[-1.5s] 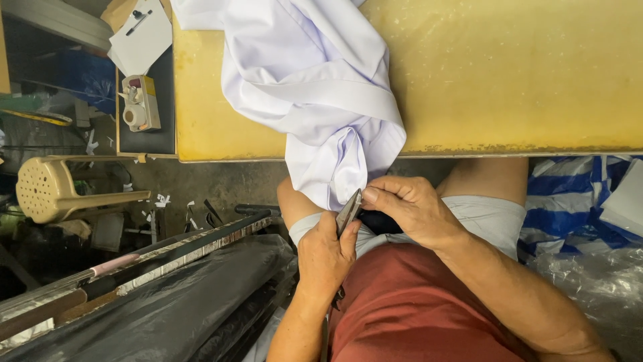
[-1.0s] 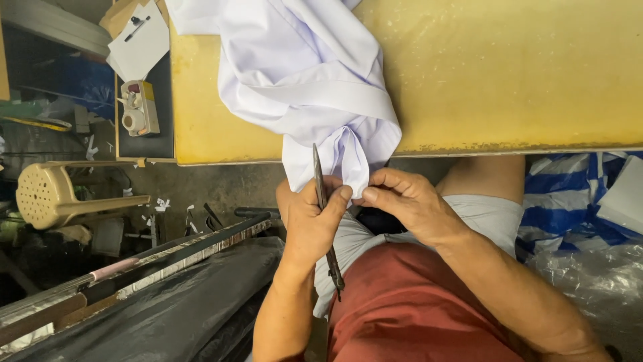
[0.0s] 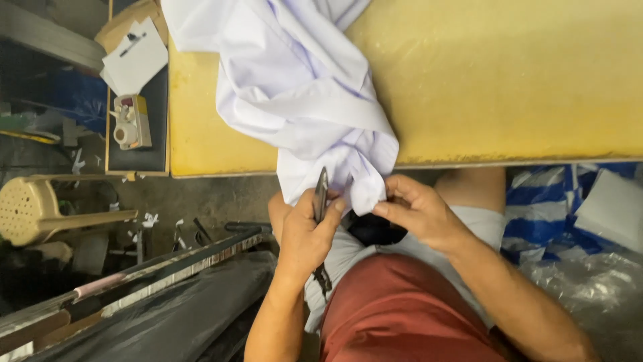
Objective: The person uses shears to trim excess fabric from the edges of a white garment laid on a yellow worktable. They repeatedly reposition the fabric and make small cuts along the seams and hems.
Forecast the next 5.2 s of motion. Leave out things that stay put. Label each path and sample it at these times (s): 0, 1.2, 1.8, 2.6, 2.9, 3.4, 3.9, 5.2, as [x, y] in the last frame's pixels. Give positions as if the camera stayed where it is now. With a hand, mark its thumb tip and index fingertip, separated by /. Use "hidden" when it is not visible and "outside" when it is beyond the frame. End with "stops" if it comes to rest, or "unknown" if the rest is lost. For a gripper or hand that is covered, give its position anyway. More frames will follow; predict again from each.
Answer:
white long-sleeved shirt: [299, 88] [287, 66] [306, 80] [299, 83] [288, 84] [194, 61] [271, 66] [298, 58]
black metal tailor's shears: [320, 223] [471, 58] [473, 49] stops
left hand: [341, 197]/[335, 201] [490, 5]/[471, 20] [332, 6]/outside [222, 153]/[179, 146] [217, 160]/[177, 156] [8, 130]/outside [342, 179]/[348, 164] [344, 173]/[346, 172]
right hand: [377, 207]/[373, 195] [400, 207]/[394, 207] [450, 218]/[445, 213] [401, 188]/[425, 130] [354, 163]/[359, 149] outside [362, 168]/[351, 158] [369, 177]/[362, 173]

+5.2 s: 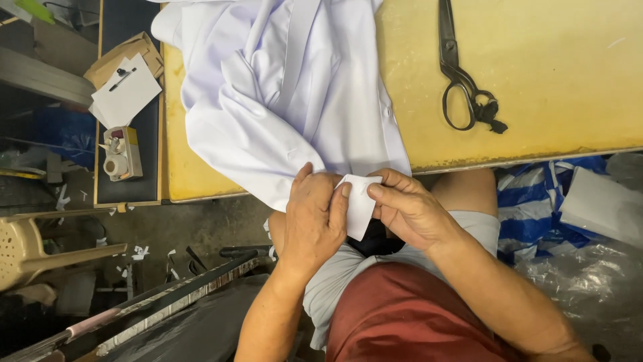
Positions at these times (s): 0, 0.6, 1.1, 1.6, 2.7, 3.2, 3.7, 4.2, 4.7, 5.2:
white long-sleeved shirt: [296, 80] [289, 81] [285, 73] [292, 79] [291, 94] stops
black metal tailor's shears: [451, 65] [451, 65] [450, 68] [341, 192] [342, 273] [342, 274] [346, 263] [346, 262] [345, 262] [321, 228]
left hand: [347, 184]/[348, 184] [405, 145]/[394, 116] [451, 45]/[440, 32] [342, 170]/[346, 187] [339, 238]/[356, 262] [340, 235]/[357, 259] [357, 247]/[352, 262] [356, 245]/[351, 263] [356, 244]/[349, 259] [342, 208]/[332, 224]
right hand: [370, 186]/[364, 184] [366, 190]/[365, 194] [361, 178]/[354, 181] [374, 177]/[365, 171] [364, 190]/[361, 194] [361, 195]/[359, 198] [360, 200]/[360, 209] [359, 203]/[360, 209] [355, 204]/[346, 207] [362, 206]/[355, 207]

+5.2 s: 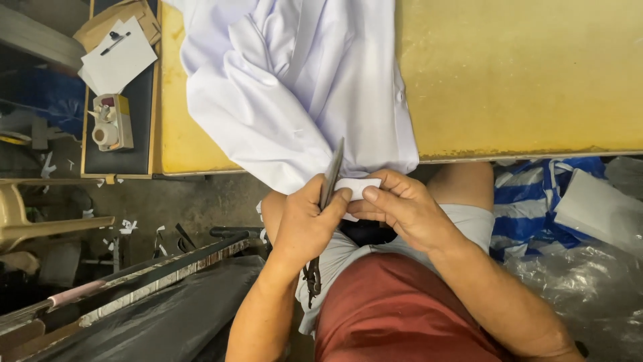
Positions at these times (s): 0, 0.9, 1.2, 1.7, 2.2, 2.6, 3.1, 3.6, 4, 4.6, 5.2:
black metal tailor's shears: [323, 211] [324, 206] [321, 207] [339, 224] [330, 220] [327, 214] [332, 215] [321, 214] [322, 231] [326, 229] [327, 228]
left hand: [345, 192]/[334, 208] [345, 188]/[330, 207] [338, 184]/[321, 166] [348, 197]/[344, 203] [347, 195]/[343, 196] [347, 194]/[338, 191] [348, 199]/[342, 195] [344, 197]/[324, 190] [325, 222]/[319, 226] [354, 218]/[324, 215] [354, 214]/[325, 217]
right hand: [367, 191]/[360, 192] [369, 192]/[358, 191] [365, 185]/[353, 184] [359, 195]/[349, 194] [357, 191]/[351, 195] [357, 188]/[350, 192] [353, 189]/[347, 190] [359, 182]/[352, 187] [361, 174]/[358, 184] [363, 184]/[356, 190] [363, 185]/[354, 192]

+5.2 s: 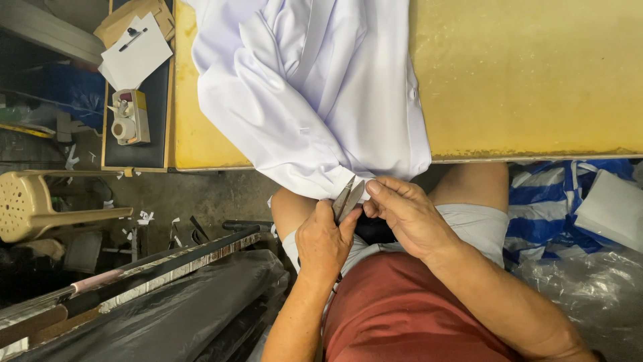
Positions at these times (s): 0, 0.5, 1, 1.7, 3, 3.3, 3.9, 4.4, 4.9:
black metal tailor's shears: [335, 225] [337, 227] [326, 226] [328, 204] [340, 209] [341, 211] [341, 206] [339, 207] [336, 210]
left hand: [361, 212]/[333, 214] [360, 212]/[336, 216] [338, 214]/[325, 213] [349, 183]/[338, 195] [359, 187]/[348, 186] [361, 192]/[357, 188] [352, 197]/[349, 186] [357, 189]/[348, 180] [354, 187]/[353, 191]

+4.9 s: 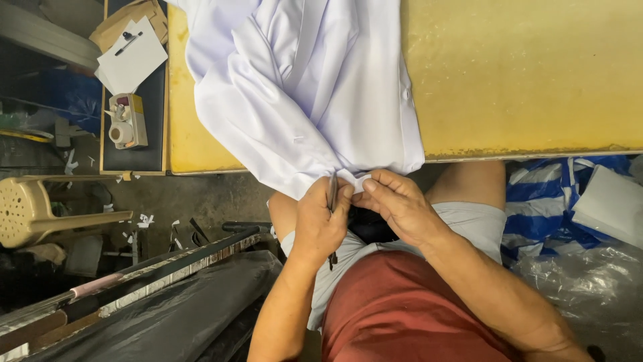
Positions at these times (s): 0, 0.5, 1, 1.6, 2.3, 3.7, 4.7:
black metal tailor's shears: [332, 211] [328, 212] [334, 211] [326, 231] [334, 226] [320, 204] [319, 222]
left hand: [349, 187]/[349, 192] [347, 189]/[346, 193] [350, 191]/[345, 186] [327, 222]/[327, 225] [359, 213]/[331, 211] [334, 192]/[328, 183] [336, 198]/[338, 200]

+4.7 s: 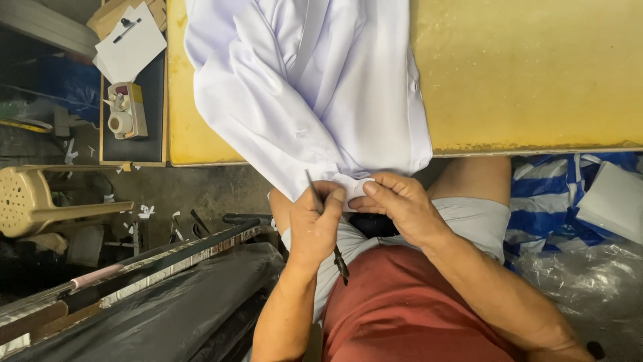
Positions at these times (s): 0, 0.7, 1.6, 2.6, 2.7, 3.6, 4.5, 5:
white long-sleeved shirt: [307, 68] [302, 42] [277, 47] [376, 7] outside outside [355, 36] [349, 42]
black metal tailor's shears: [321, 216] hidden hidden [172, 21] [167, 30] [298, 177] [322, 200] [322, 263]
left hand: [339, 192]/[342, 194] [298, 214]/[296, 211] unknown
right hand: [367, 184]/[357, 188] [391, 180]/[376, 177] [334, 80]/[313, 60] [439, 95]/[442, 76] [448, 33]/[453, 17] [378, 132]/[379, 129] [367, 183]/[357, 180] [355, 177]/[345, 178]

